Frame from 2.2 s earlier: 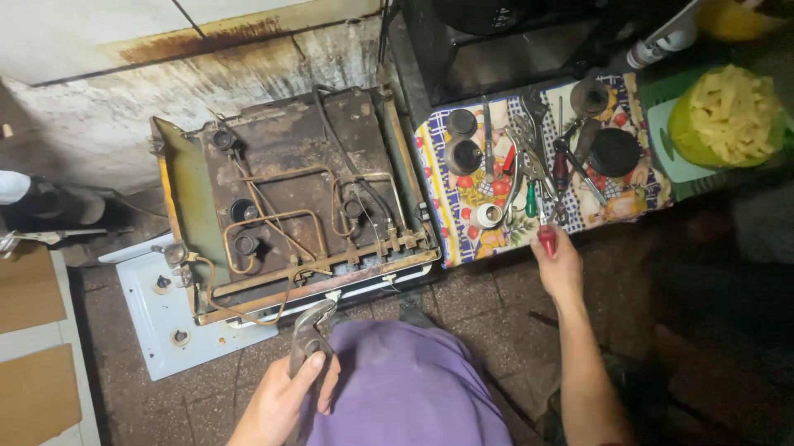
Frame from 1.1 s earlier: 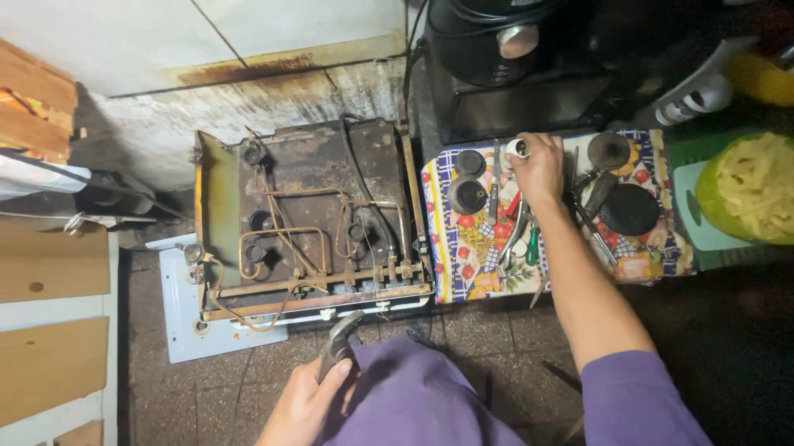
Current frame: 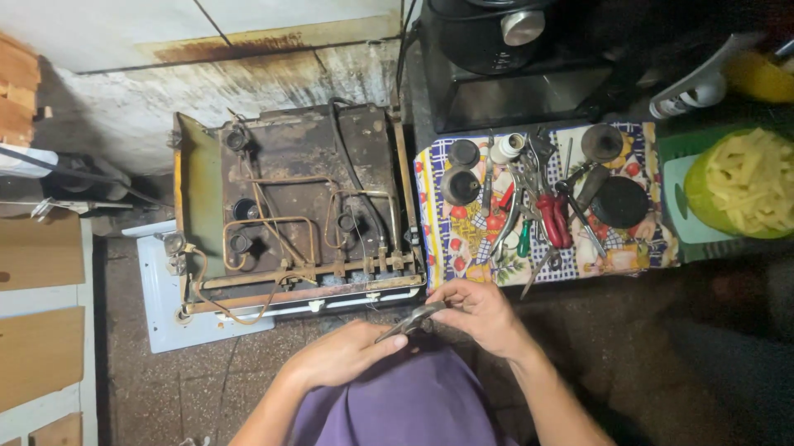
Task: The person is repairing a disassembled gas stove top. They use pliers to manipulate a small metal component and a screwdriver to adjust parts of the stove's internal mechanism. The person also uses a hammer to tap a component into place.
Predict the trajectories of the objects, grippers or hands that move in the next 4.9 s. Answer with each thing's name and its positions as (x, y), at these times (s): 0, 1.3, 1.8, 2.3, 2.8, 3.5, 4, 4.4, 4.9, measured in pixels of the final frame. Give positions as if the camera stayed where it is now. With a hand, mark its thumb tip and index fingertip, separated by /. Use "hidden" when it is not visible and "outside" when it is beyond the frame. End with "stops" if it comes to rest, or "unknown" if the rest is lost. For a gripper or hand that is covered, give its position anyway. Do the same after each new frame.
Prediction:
grey slip-joint pliers: (407, 323) (463, 256) stops
tiny metal gas nozzle: hidden (503, 314) (491, 312) (494, 309) (492, 303) (252, 385) (176, 402) (187, 395) (178, 407)
left hand: (406, 339)/(390, 359) (478, 187)/(473, 181) (483, 233)/(488, 218) (449, 226)/(458, 226) (442, 228)/(464, 214) (212, 402)/(218, 387) (137, 417)/(133, 407) (144, 412)/(153, 398) (146, 420)/(153, 409)
right hand: (432, 315)/(431, 305) (502, 314)/(504, 308) (491, 314)/(491, 307) (496, 313)/(498, 307) (491, 308)/(491, 299) (275, 378)/(281, 366) (211, 396)/(208, 389) (220, 390)/(217, 386) (204, 403)/(207, 404)

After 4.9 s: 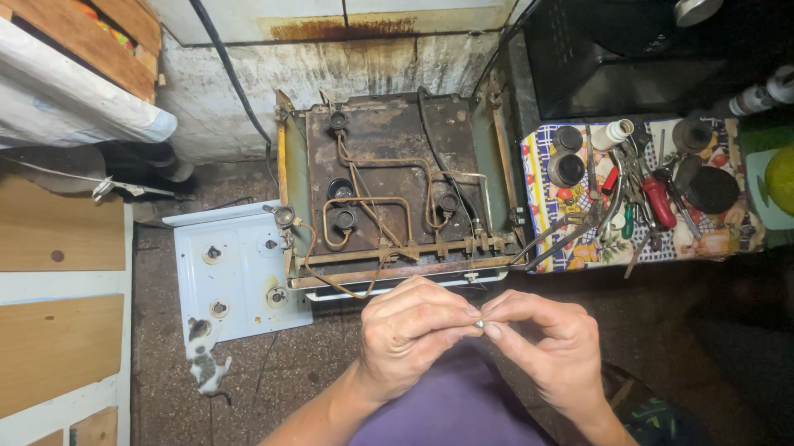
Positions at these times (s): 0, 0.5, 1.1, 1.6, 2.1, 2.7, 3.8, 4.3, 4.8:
tiny metal gas nozzle: (479, 323) (478, 330) (490, 338) (502, 314) (484, 251) (520, 224) (463, 234) (435, 242) (433, 249)
green-handled screwdriver: (629, 204) (629, 204) (629, 204) (629, 204) (629, 204) (626, 215) (543, 324) (537, 330) (534, 340)
left hand: (475, 328)/(478, 318) (474, 334)/(474, 324) (492, 341)/(492, 328) (510, 314)/(515, 307) (483, 254)/(483, 250) (515, 230)/(517, 222) (461, 238)/(465, 231) (432, 248)/(434, 239) (432, 256)/(434, 247)
right hand: (484, 326)/(485, 327) (485, 336)/(478, 330) (496, 340)/(492, 336) (494, 319)/(489, 315) (621, 252)/(618, 244) (615, 238)/(618, 235) (563, 368)/(570, 369) (582, 376)/(572, 336) (585, 391)/(575, 345)

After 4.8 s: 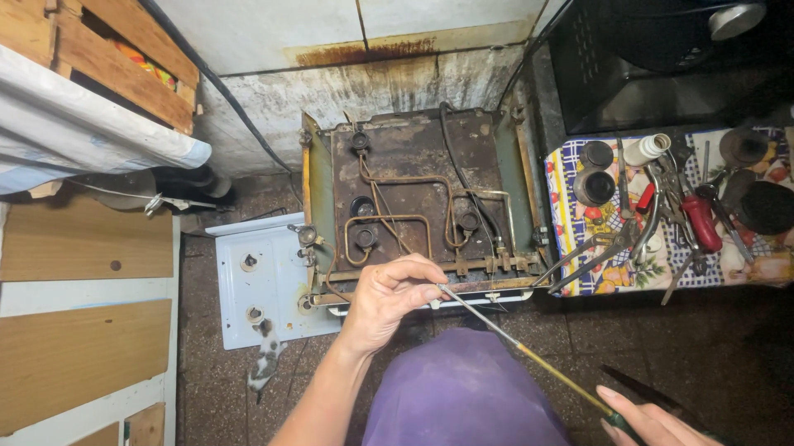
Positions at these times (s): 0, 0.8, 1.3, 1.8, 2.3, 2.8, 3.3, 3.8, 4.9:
tiny metal gas nozzle: (440, 286) (452, 286) (467, 295) (459, 287) (447, 290) (460, 295) (444, 289) (457, 290) hidden
green-handled screwdriver: (556, 373) (534, 376) (517, 380) (510, 378) (521, 372) (512, 380) (512, 362) (506, 373) (587, 345)
left hand: (439, 293)/(442, 284) (445, 281)/(464, 285) (458, 284)/(478, 296) (455, 290)/(477, 283) (445, 277)/(455, 286) (458, 290)/(483, 296) (438, 281)/(460, 289) (455, 284)/(484, 294) (453, 220)/(458, 223)
right hand: (612, 431)/(602, 381) (571, 422)/(565, 397) (547, 427)/(545, 410) (551, 423)/(528, 434) (543, 408)/(550, 398) (542, 405)/(530, 440) (536, 399)/(544, 394) (525, 404)/(512, 420) (596, 371)/(592, 369)

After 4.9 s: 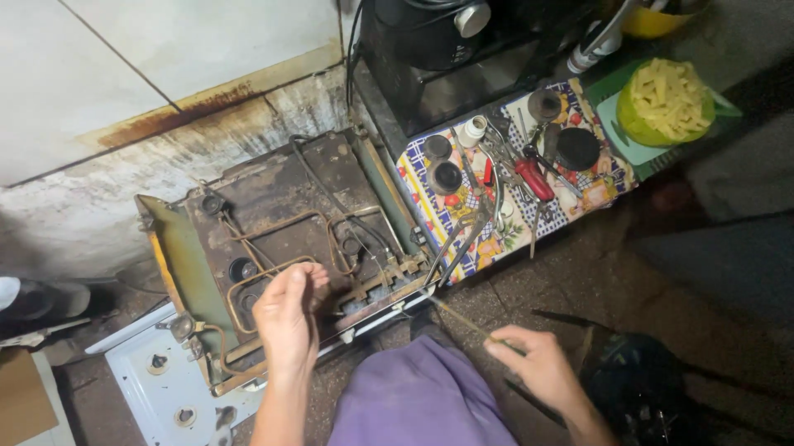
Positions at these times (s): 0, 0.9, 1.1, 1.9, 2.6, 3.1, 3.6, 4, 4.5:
tiny metal gas nozzle: hidden (426, 261) (423, 284) outside outside outside (461, 365) (460, 266) (460, 197)
green-handled screwdriver: (474, 327) (550, 137) stops
left hand: (301, 270)/(311, 268) (424, 267)/(424, 256) (422, 288)/(425, 281) outside outside outside (457, 362)/(462, 362) (472, 230)/(474, 233) (464, 197)/(460, 193)
right hand: (488, 347)/(486, 346) (569, 202)/(581, 180) (564, 285)/(572, 269) outside outside outside (481, 375)/(475, 373) (541, 271)/(536, 267) (522, 261)/(517, 259)

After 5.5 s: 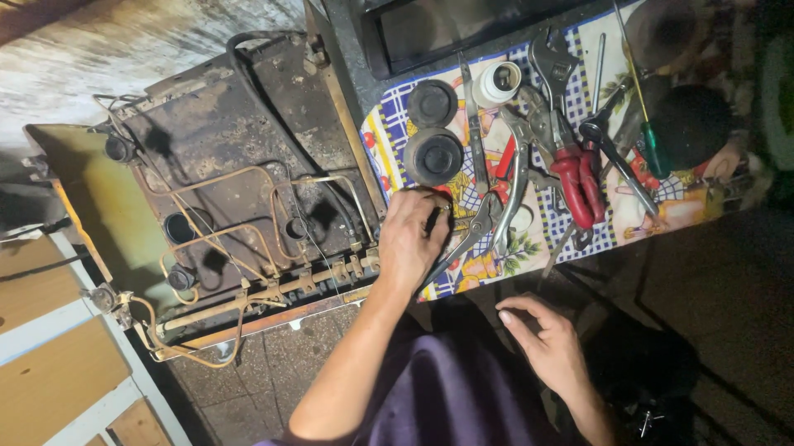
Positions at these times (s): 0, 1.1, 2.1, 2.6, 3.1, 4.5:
green-handled screwdriver: (641, 103) (641, 99) (512, 252) (499, 245) (481, 245) (458, 220)
left hand: (446, 213)/(440, 204) (452, 213)/(450, 209) (451, 215)/(447, 206) (450, 212)/(449, 208) (468, 249)/(474, 222) (453, 229)/(464, 224)
right hand: (505, 316)/(500, 308) (641, 164)/(668, 151) (555, 284)/(571, 256) (524, 266)/(535, 250) (482, 274)/(483, 243) (621, 144)/(631, 154)

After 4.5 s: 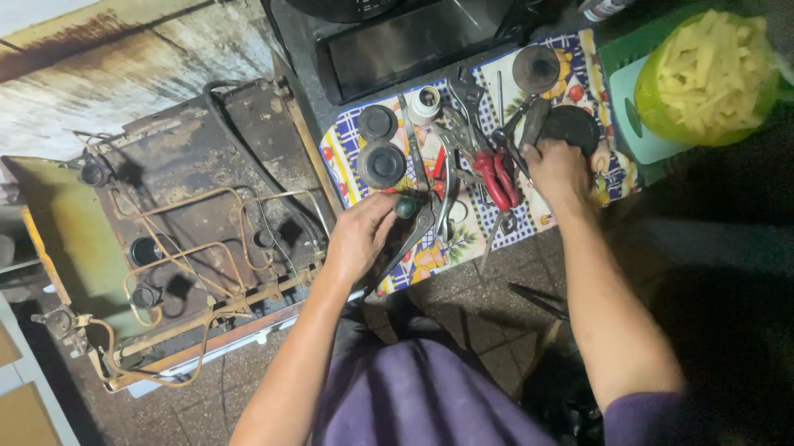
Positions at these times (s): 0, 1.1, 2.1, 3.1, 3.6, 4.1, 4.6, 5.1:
green-handled screwdriver: (402, 208) (417, 205) (410, 209) (407, 212) (405, 218) (428, 185) (324, 170) (298, 162)
tool with thick dark grey handle: (533, 128) (481, 179) (502, 227) (457, 214) (494, 239) (567, 183) (556, 167) (522, 117)
left hand: (397, 211)/(405, 207) (411, 217)/(413, 208) (408, 218)/(410, 212) (405, 214)/(410, 208) (405, 216)/(407, 211) (401, 215)/(404, 209) (356, 192)/(367, 187) (338, 181)/(349, 179)
right hand: (525, 151)/(536, 161) (539, 229)/(549, 218) (550, 275)/(570, 293) (531, 269)/(534, 268) (544, 286)/(579, 305) (570, 283)/(564, 283) (567, 216)/(556, 221) (530, 176)/(536, 162)

